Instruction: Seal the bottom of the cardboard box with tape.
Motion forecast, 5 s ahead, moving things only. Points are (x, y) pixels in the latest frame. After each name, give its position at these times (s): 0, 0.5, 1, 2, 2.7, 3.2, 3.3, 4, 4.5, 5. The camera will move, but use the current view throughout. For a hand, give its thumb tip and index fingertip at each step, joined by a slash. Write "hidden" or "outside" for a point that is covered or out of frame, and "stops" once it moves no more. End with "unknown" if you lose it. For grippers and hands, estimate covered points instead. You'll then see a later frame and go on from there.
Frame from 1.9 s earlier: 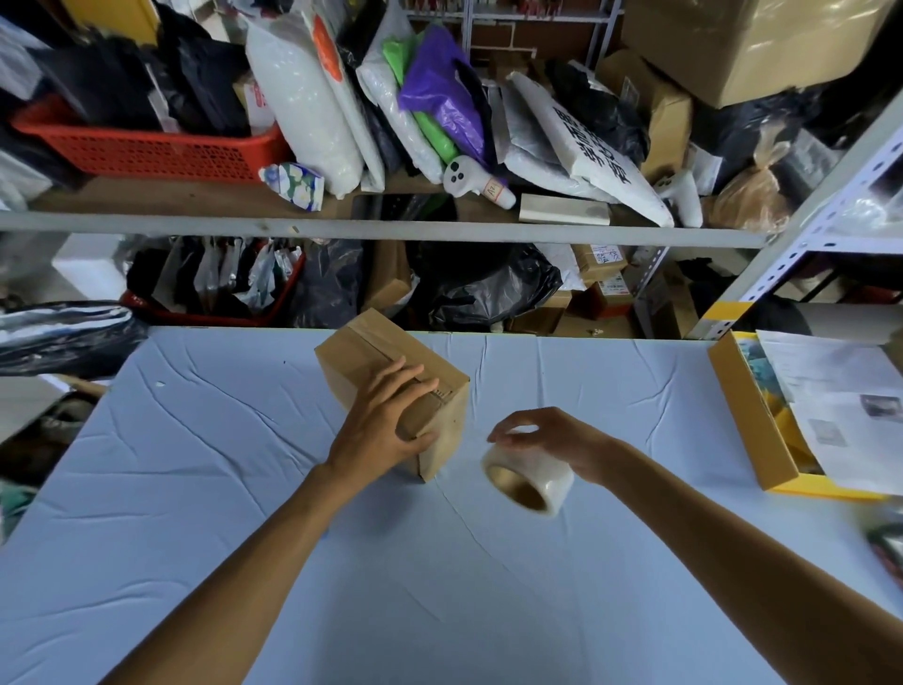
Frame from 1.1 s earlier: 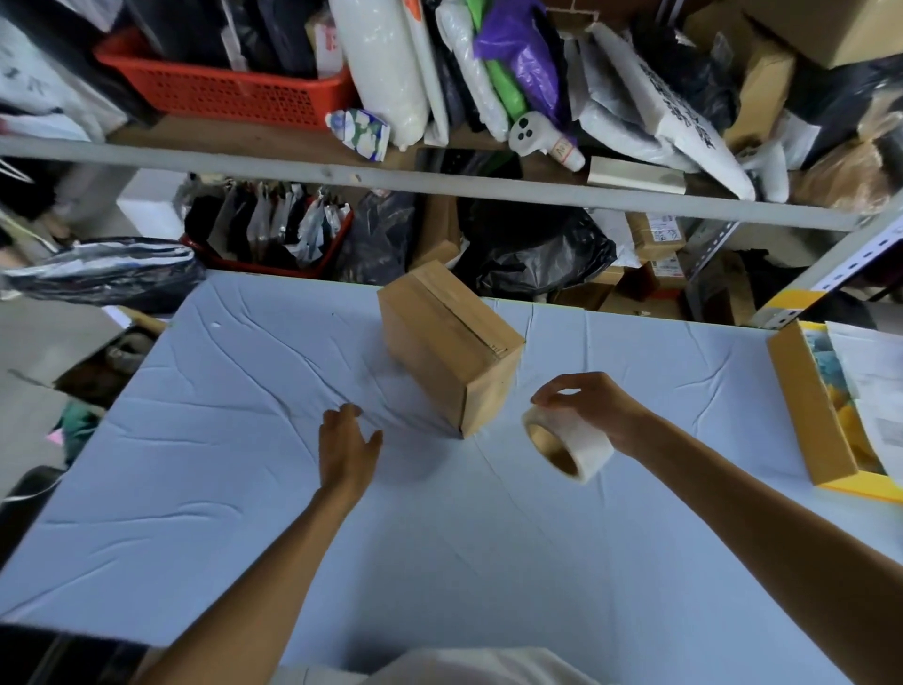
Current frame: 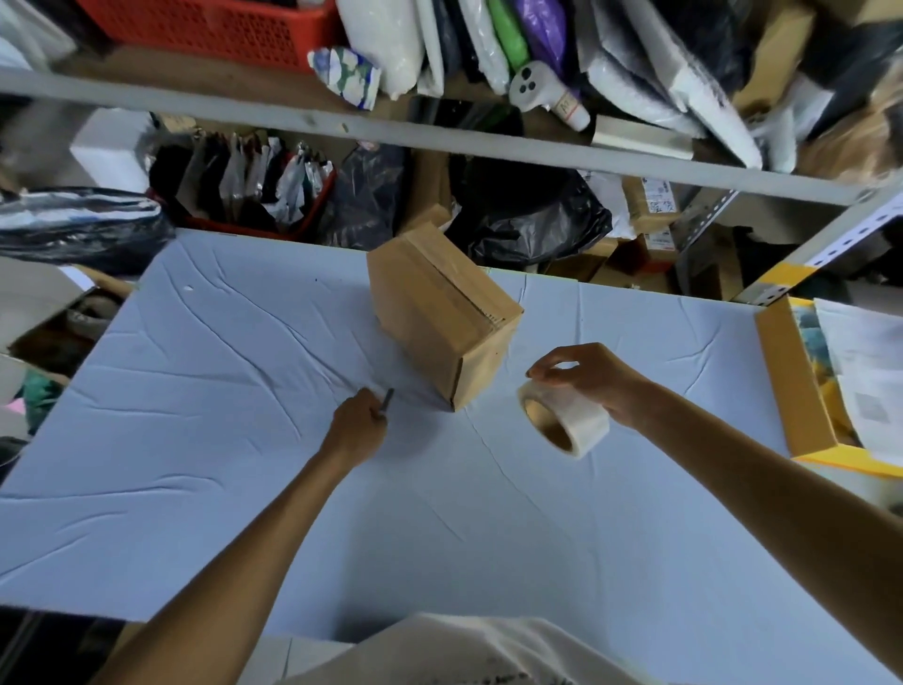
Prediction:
roll of clear tape: (563, 418) (578, 410) (594, 415) (586, 420) (623, 436) (597, 445) (597, 444) (593, 468) (566, 407) (544, 423)
small blue-handled knife: (382, 408) (467, 336) (510, 334) (514, 349) (499, 356) (503, 353) (503, 353) (502, 356) (490, 364) (423, 425)
left hand: (375, 411)/(374, 414) (475, 327)/(457, 345) (509, 334)/(497, 342) (511, 353)/(502, 354) (489, 358)/(486, 359) (499, 356)/(497, 355) (501, 355)/(498, 356) (496, 357)/(495, 357) (498, 366)/(485, 365) (426, 431)/(417, 435)
right hand: (530, 375)/(530, 375) (539, 363)/(537, 365) (548, 366)/(547, 371) (541, 373)/(540, 373) (577, 402)/(571, 416) (556, 405)/(554, 414) (544, 410)/(551, 416) (535, 459)/(531, 435) (530, 419)/(543, 373) (503, 464)/(510, 382)

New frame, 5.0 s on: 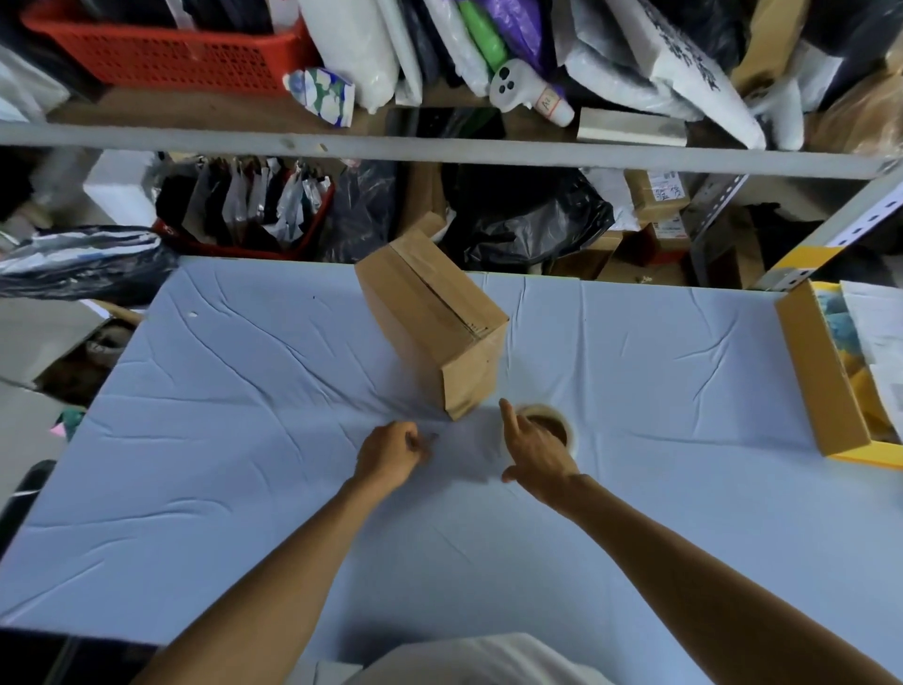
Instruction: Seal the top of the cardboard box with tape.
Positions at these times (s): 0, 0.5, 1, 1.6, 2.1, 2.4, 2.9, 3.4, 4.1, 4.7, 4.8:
small brown cardboard box: (432, 322) (432, 322) (432, 323) (429, 320) (434, 326) (437, 327) (425, 336) (424, 346) (410, 365) (379, 362) (369, 367)
small blue-handled knife: (416, 442) (408, 455) stops
left hand: (424, 447)/(414, 451) (407, 430)/(393, 425) (483, 336)/(485, 289) (481, 353)/(480, 298) (483, 367)/(465, 281) (477, 368)/(470, 285) (422, 367)/(452, 280) (457, 376)/(451, 284) (448, 391)/(432, 302) (438, 392)/(383, 304) (428, 397)/(377, 311)
right hand: (504, 477)/(507, 392) (485, 469)/(502, 386) (493, 349)/(506, 331) (481, 347)/(511, 330) (486, 357)/(482, 306) (499, 335)/(481, 311) (519, 316)/(495, 281) (474, 363)/(492, 303) (469, 378)/(479, 310) (466, 369)/(446, 300) (453, 378)/(436, 312)

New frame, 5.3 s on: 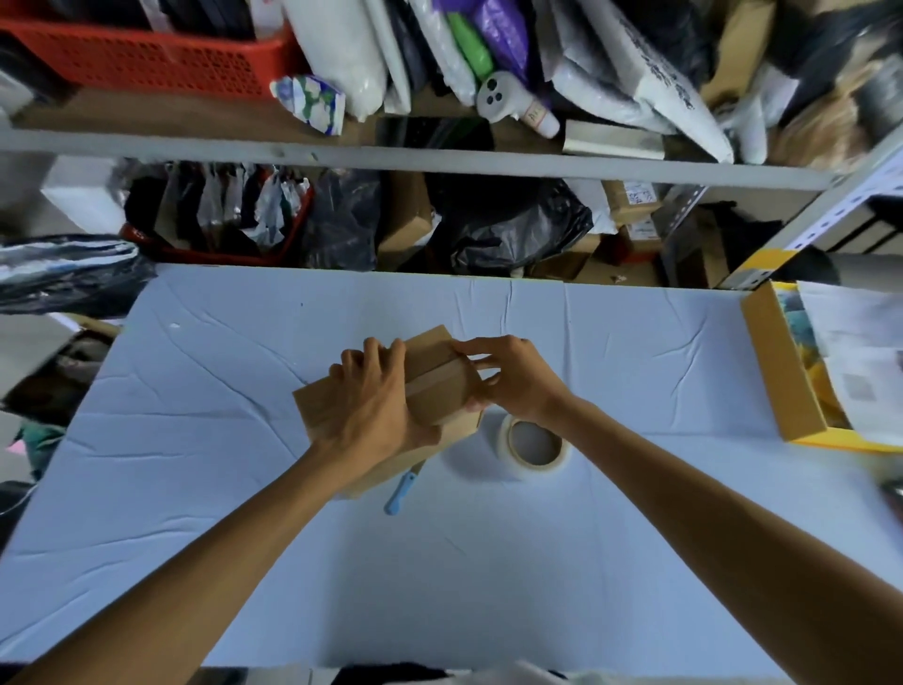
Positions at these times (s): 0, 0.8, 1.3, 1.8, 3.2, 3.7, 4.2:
small brown cardboard box: (391, 410) (398, 393) stops
roll of clear tape: (533, 442) (533, 442) (546, 419) (584, 312) (564, 312) (559, 320) (568, 320)
left hand: (448, 433)/(400, 347) (447, 416)/(400, 322) (471, 388)/(433, 320) (540, 321)/(542, 278) (512, 294)/(511, 292) (489, 277)/(497, 313) (504, 302)/(508, 297)
right hand: (463, 407)/(452, 343) (493, 431)/(503, 395) (535, 448)/(532, 428) (561, 351)/(567, 327) (530, 347)/(545, 319) (526, 357)/(540, 323) (540, 357)/(555, 329)

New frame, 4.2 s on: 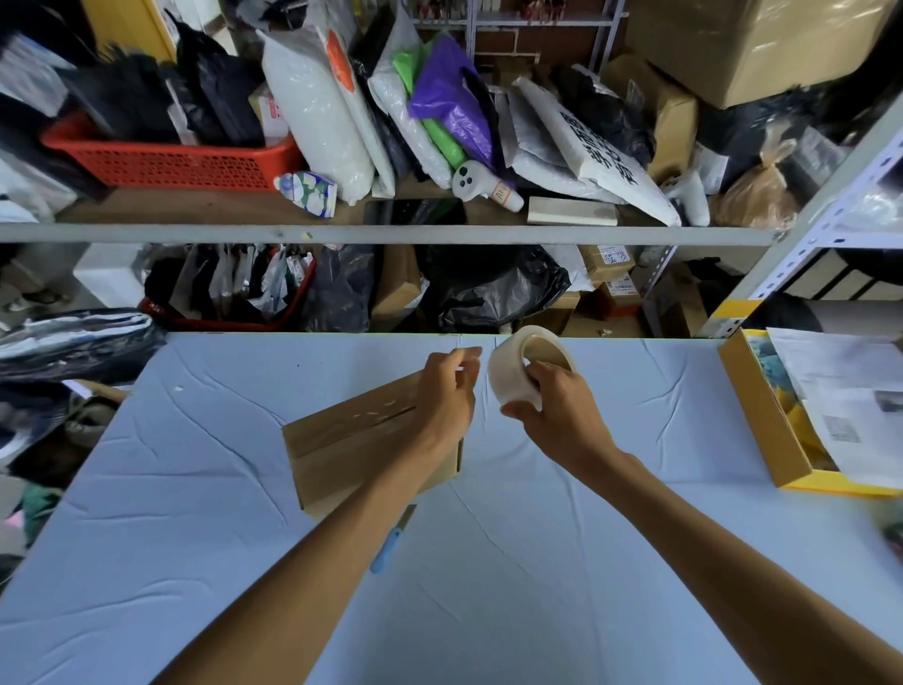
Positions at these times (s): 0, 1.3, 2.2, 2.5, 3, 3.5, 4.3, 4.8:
roll of clear tape: (529, 369) (517, 381) (520, 404) (523, 402) (539, 431) (517, 465) (506, 502) (494, 480)
left hand: (473, 354)/(479, 350) (456, 389)/(465, 383) (480, 383)/(484, 384) (498, 359)/(479, 360) (486, 363)/(473, 362) (463, 365)/(449, 355) (439, 353)/(422, 333) (433, 362)/(423, 335)
right hand: (507, 404)/(521, 377) (490, 401)/(506, 371) (494, 413)/(513, 395) (497, 395)/(515, 391) (486, 392)/(534, 404) (499, 421)/(511, 431) (479, 432)/(500, 458) (468, 422)/(493, 448)

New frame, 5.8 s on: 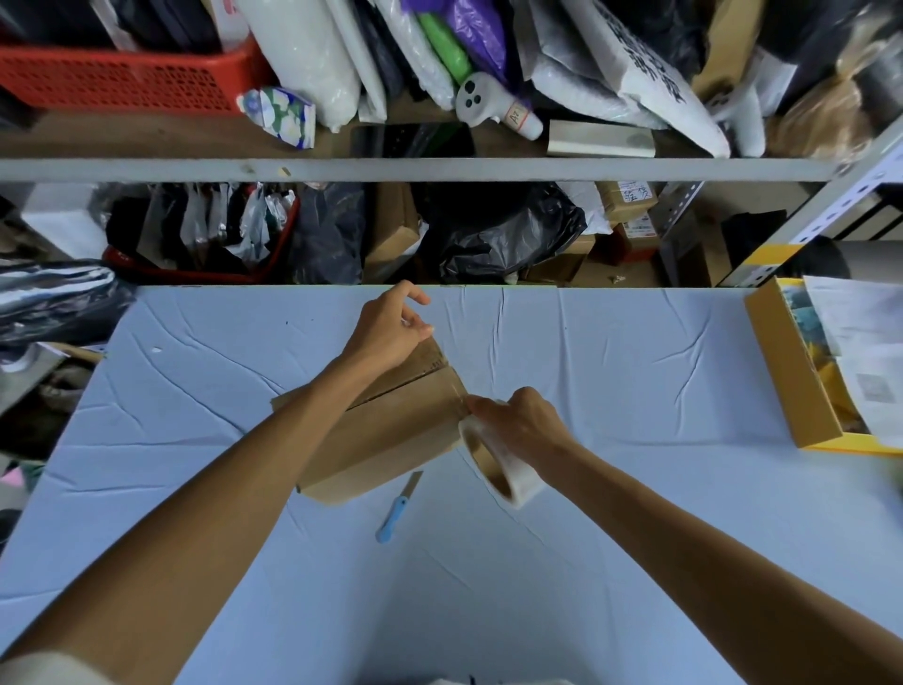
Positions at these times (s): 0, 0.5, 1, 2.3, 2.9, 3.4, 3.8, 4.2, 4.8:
small brown cardboard box: (374, 421) (374, 421) (367, 425) (356, 422) (351, 430) (342, 428) (341, 412) (342, 421) (353, 421)
roll of clear tape: (502, 460) (498, 459) (500, 460) (488, 428) (501, 466) (487, 455) (500, 465) (503, 449) (516, 449)
left hand: (430, 323)/(427, 300) (425, 330)/(424, 329) (435, 329)/(426, 338) (434, 357)/(441, 354) (451, 382)/(453, 377) (437, 371)/(439, 379) (439, 378)/(439, 377) (433, 410)/(441, 374) (434, 383)/(443, 352)
right hand: (470, 397)/(496, 420) (460, 394)/(491, 418) (463, 401)/(493, 422) (461, 392)/(486, 405) (453, 418)/(488, 416) (470, 416)/(471, 405) (458, 424)/(475, 418) (463, 401)/(478, 401) (467, 392)/(477, 398)

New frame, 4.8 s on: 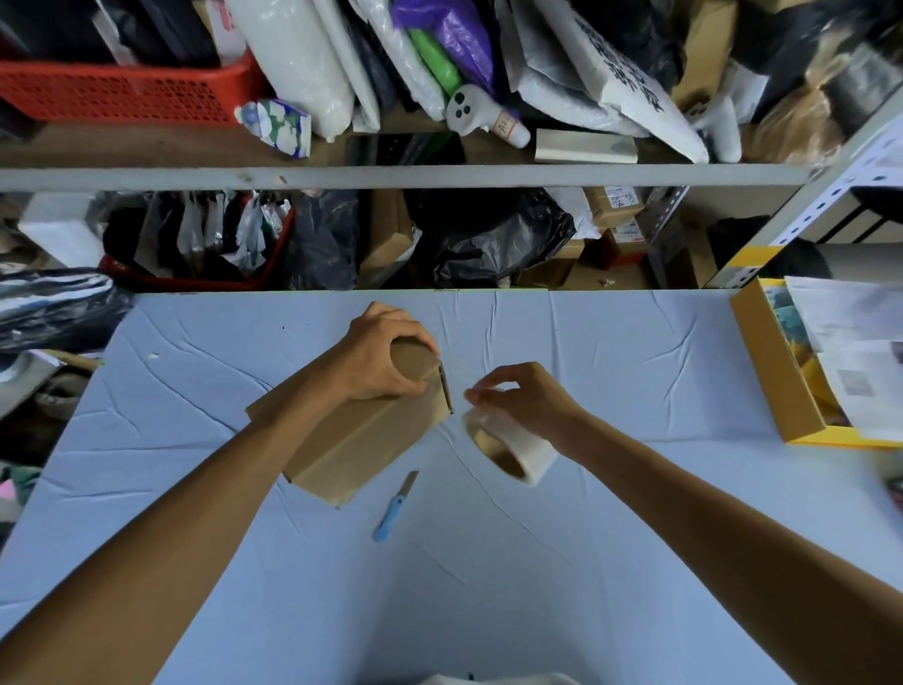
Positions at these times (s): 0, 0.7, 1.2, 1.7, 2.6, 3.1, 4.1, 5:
small brown cardboard box: (350, 419) (353, 409) (351, 403) (346, 402) (352, 398) stops
roll of clear tape: (509, 442) (520, 445) (519, 485) (505, 494) (529, 489) (528, 503) stops
small blue-handled knife: (395, 506) (395, 506) (395, 506) (395, 506) (395, 506) (403, 501) (433, 392) (437, 407)
left hand: (429, 381)/(437, 350) (448, 361)/(448, 361) (447, 369)/(443, 363) (440, 374)/(439, 368) (406, 396)/(417, 396) (407, 490)/(395, 492) (442, 385)/(438, 395) (450, 405)/(436, 415)
right hand: (461, 388)/(471, 395) (471, 390)/(482, 399) (460, 423)/(497, 444) (478, 449)/(475, 453) (484, 434)/(492, 440) (480, 450)/(489, 453) (485, 449)/(492, 453) (485, 444)/(491, 447)

